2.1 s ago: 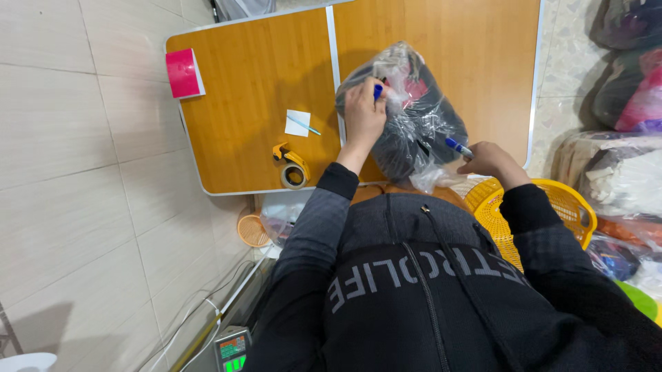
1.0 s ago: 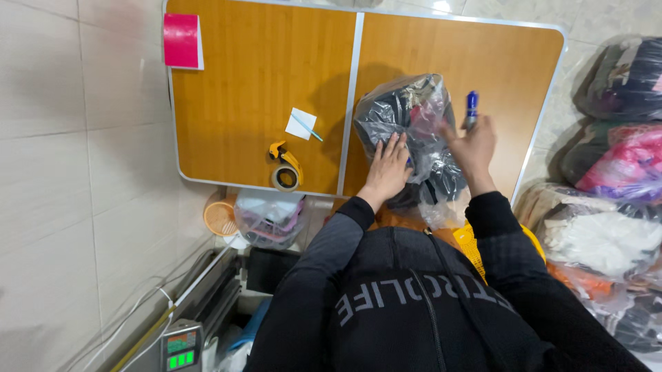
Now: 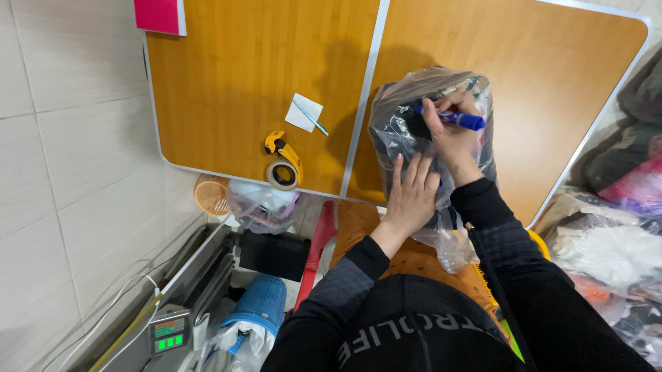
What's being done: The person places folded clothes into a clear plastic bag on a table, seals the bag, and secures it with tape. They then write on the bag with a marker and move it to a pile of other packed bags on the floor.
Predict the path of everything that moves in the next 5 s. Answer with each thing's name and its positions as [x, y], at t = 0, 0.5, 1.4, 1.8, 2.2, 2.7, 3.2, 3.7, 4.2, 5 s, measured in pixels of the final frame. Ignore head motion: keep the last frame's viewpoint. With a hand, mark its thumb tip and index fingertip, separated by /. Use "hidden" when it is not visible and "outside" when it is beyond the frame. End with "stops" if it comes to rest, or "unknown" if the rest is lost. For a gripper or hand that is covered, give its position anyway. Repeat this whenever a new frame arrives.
clear plastic bag of dark clothes: [432, 150] [430, 150] [429, 146] [428, 144] [428, 144] [427, 143] stops
blue marker: [453, 118] [448, 112] [457, 106] [454, 107] [465, 108] [464, 106] [471, 113] [476, 110] [493, 108] [471, 96]
left hand: [431, 187]/[431, 179] [422, 177]/[422, 173] stops
right hand: [426, 100]/[444, 106] [420, 99]/[439, 105] [431, 93]/[448, 102] [430, 95]/[444, 101] [441, 94]/[456, 101] [443, 95]/[456, 102] [454, 95]/[464, 104] [457, 96]/[468, 102] [473, 84]/[484, 96] [450, 78]/[462, 89]

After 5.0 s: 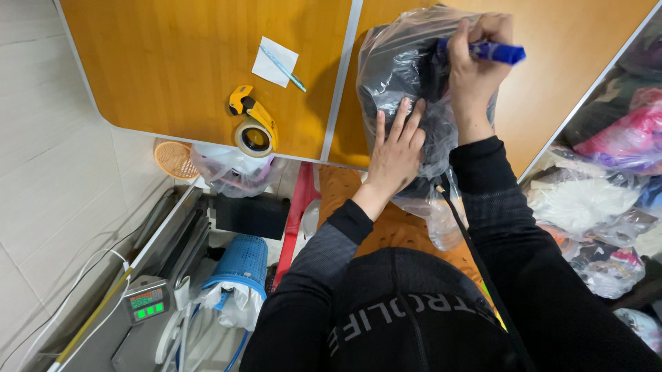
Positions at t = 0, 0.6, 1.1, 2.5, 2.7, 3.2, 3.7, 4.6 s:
clear plastic bag of dark clothes: [424, 101] [442, 119] [446, 133] [433, 128] [433, 126] [431, 124] [440, 138] [440, 155]
blue marker: [486, 51] [573, 166] [485, 197] [454, 68] [450, 70] [462, 63] [563, 157] [513, 263]
blue marker cap: hidden [434, 170] hidden hidden hidden hidden [435, 190] [445, 285]
left hand: [419, 148]/[417, 140] [449, 182]/[428, 170] [423, 184]/[426, 181] [423, 160]/[422, 149] [424, 160]/[422, 150] [423, 157]/[423, 149] [439, 196]/[429, 186] [450, 296]/[453, 279]
right hand: [463, 24]/[476, 41] [569, 148]/[575, 135] [487, 202]/[490, 197] [427, 67]/[442, 71] [422, 69]/[438, 74] [439, 57]/[452, 60] [550, 142]/[569, 148] [507, 276]/[534, 277]

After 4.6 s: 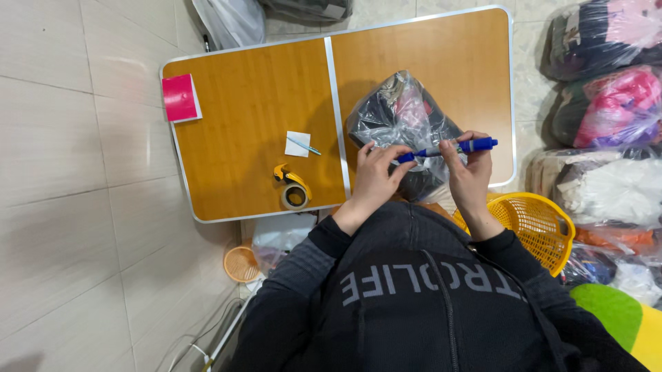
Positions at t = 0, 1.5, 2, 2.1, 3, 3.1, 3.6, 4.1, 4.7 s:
clear plastic bag of dark clothes: [403, 129] [403, 129] [403, 129] [405, 136] [437, 139] [440, 144] [449, 145] [449, 151] [470, 172]
blue marker: [457, 148] [343, 130] [288, 160] [288, 160] [288, 160] [288, 160] [288, 160] [288, 160] hidden
left hand: [412, 163]/[409, 152] [343, 153]/[351, 156] [301, 161]/[308, 163] [318, 155]/[316, 155] [439, 148]/[428, 149] [448, 152]/[435, 154] [500, 177]/[475, 164] [470, 178]/[461, 169] [502, 176]/[485, 172]
right hand: [444, 143]/[460, 137] [360, 179]/[370, 152] [437, 180]/[453, 171] [448, 176]/[479, 158] [493, 171]/[489, 169] [498, 167]/[494, 165] [478, 175]/[479, 162] [472, 186]/[476, 172] [500, 220]/[512, 207]

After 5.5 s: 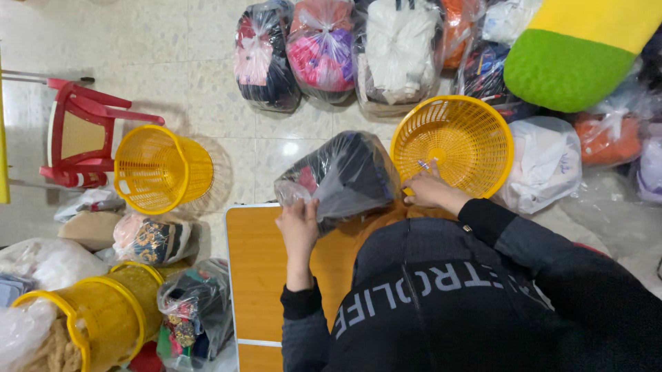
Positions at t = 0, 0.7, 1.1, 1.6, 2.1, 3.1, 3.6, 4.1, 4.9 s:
clear plastic bag of dark clothes: [339, 181] [312, 107] [290, 70] [285, 17] outside stops
left hand: [315, 201]/[307, 212] [289, 86]/[283, 90] [264, 31]/[259, 32] outside outside outside outside outside [208, 61]/[193, 68]
right hand: [406, 204]/[404, 189] [373, 137]/[377, 130] [332, 87]/[338, 81] [271, 8]/outside outside [268, 10]/[275, 9] outside outside [235, 49]/[225, 39]

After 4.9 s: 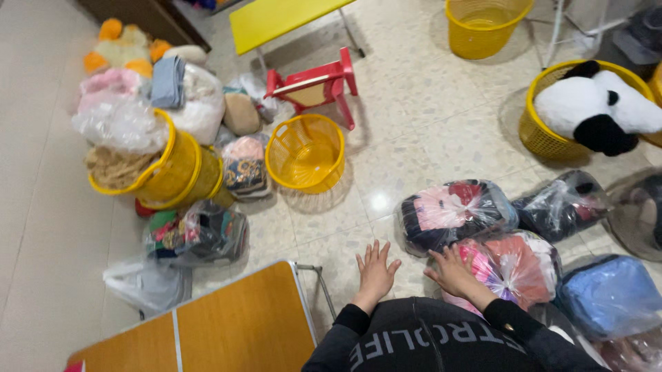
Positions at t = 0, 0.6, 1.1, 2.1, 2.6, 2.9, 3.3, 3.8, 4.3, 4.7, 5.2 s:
left hand: [399, 263]/[387, 243] [320, 292]/[302, 283] [311, 300]/[291, 309] outside outside outside outside outside outside outside outside
right hand: [426, 272]/[432, 250] [355, 268]/[350, 250] [320, 258]/[308, 249] outside outside outside outside outside outside outside outside

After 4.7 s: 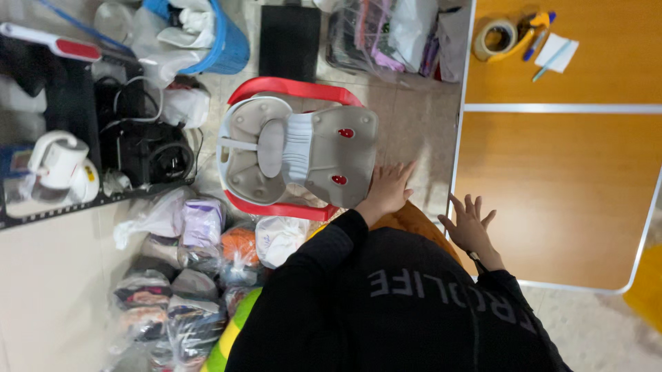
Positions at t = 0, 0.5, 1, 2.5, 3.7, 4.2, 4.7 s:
left hand: [411, 195]/[412, 164] [398, 200]/[386, 172] [401, 194]/[388, 165] [344, 184]/[328, 158] [370, 55]/[370, 39] [401, 26]/[406, 8] [415, 28]/[424, 1]
right hand: [441, 218]/[453, 197] [446, 182]/[454, 158] [438, 195]/[440, 170] [389, 180]/[390, 154] [390, 71]/[407, 55] [413, 47]/[433, 42] [427, 52]/[447, 47]

